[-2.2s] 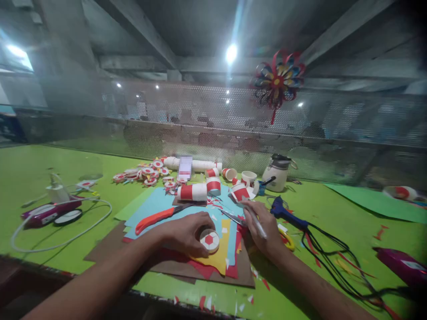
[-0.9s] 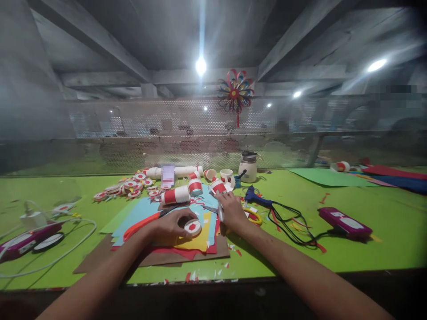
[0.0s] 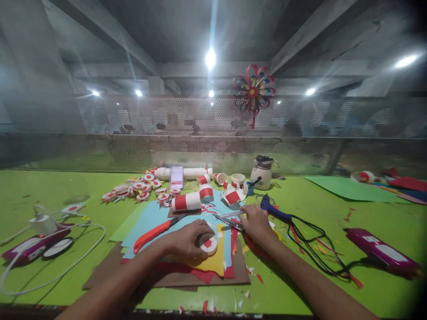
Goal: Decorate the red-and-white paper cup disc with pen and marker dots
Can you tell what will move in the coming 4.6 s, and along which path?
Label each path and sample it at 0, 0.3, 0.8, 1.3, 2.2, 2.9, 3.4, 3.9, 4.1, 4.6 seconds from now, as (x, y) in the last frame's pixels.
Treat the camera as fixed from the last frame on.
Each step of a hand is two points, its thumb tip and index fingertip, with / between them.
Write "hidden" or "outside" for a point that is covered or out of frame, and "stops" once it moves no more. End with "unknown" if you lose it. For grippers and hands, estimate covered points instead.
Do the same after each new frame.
white pen: (234, 213) (236, 215) (240, 213) stops
right hand: (242, 214)/(239, 212) (243, 215)/(241, 214) (249, 214)/(247, 214) (252, 209)/(252, 210) (252, 205)/(248, 199) (246, 199)/(244, 200) (232, 224)/(229, 229) unknown

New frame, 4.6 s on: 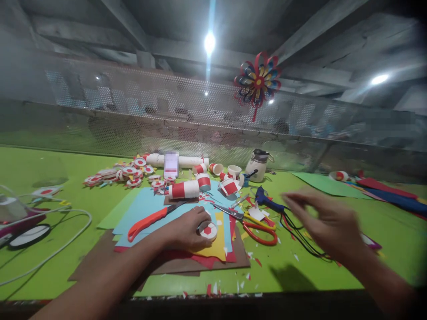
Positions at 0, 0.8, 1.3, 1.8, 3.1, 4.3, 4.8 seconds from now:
right hand: (283, 203)/(278, 202) (222, 211)/(230, 223) (221, 216)/(227, 227) (220, 217)/(225, 228) (220, 219)/(224, 229) (221, 216)/(222, 224) (233, 206)/(228, 204)

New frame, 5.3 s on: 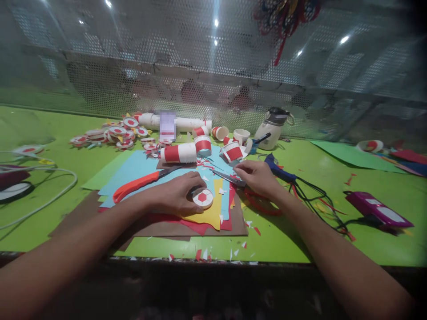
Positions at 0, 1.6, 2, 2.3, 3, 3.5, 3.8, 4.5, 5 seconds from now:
small blue paint jar: (253, 147) (253, 147) (250, 144) (261, 136) (217, 176) stops
black marker with blue tip: (262, 140) (262, 140) (257, 135) (273, 129) (227, 164) (231, 165) (233, 161) (232, 162) (234, 157)
left hand: (204, 209)/(206, 194) (197, 216)/(208, 187) (197, 215)/(208, 187) (197, 216)/(209, 189) (201, 214)/(208, 194) (201, 216)/(208, 193) (201, 214)/(210, 190) (202, 211)/(209, 195) (204, 210)/(209, 195)
right hand: (237, 169)/(233, 173) (251, 128)/(253, 125) (248, 134)/(249, 133) (260, 127)/(262, 126) (215, 180)/(215, 175) (223, 168)/(225, 164) (226, 157)/(227, 165) (224, 158)/(233, 169) (230, 150)/(235, 161)

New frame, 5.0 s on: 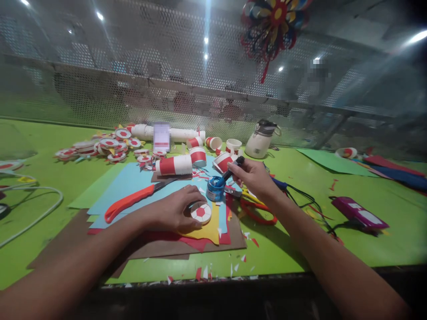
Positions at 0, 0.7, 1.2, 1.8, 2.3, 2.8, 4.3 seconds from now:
black marker with blue tip: (231, 171) (224, 172) (233, 177) (229, 193) (227, 194) (223, 199) (220, 204)
left hand: (202, 225)/(206, 209) (201, 226)/(206, 209) (202, 231)/(205, 210) (205, 238)/(204, 210) (202, 232)/(203, 209) stops
right hand: (226, 164)/(231, 174) (215, 165)/(226, 174) (241, 167)/(236, 169) (226, 182)/(226, 193) (219, 191)/(224, 197) (213, 199)/(215, 201) (211, 207)/(212, 207)

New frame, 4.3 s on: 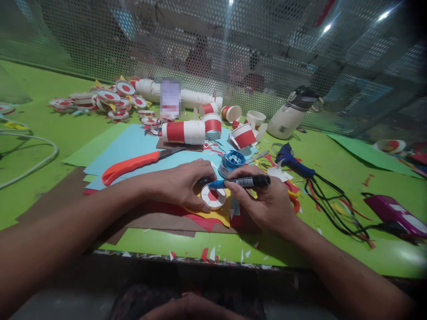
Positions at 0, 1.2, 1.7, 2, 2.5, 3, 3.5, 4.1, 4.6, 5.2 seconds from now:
black marker with blue tip: (239, 182) (243, 180) (240, 183) (240, 183) (250, 179) (245, 180) (243, 180) (242, 184) (252, 179) (246, 180)
right hand: (226, 185)/(228, 185) (232, 180)/(232, 181) (229, 183)/(230, 185) (230, 183)/(231, 185) (238, 178)/(240, 180) (234, 178)/(234, 180) (232, 180)/(232, 182) (230, 185)/(232, 186) (240, 176)/(242, 183) (235, 178)/(235, 183)

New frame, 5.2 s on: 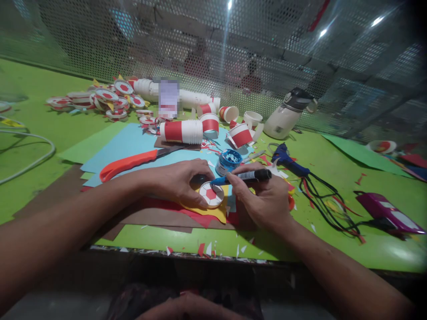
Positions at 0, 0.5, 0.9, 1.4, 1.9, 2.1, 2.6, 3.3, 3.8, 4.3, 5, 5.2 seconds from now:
black marker with blue tip: (242, 177) (240, 177) (240, 177) (249, 177) (247, 176) (245, 175) (246, 174) (240, 175) (238, 175) (240, 177) (251, 174) (245, 175)
right hand: (231, 175)/(231, 180) (229, 176)/(230, 179) (229, 175)/(231, 180) (235, 175)/(238, 178) (236, 172)/(238, 182) (231, 173)/(236, 179) (234, 170)/(238, 178) (230, 172)/(232, 179) (226, 173)/(228, 180) (228, 175)/(231, 181) (241, 167)/(241, 177) (234, 171)/(235, 182)

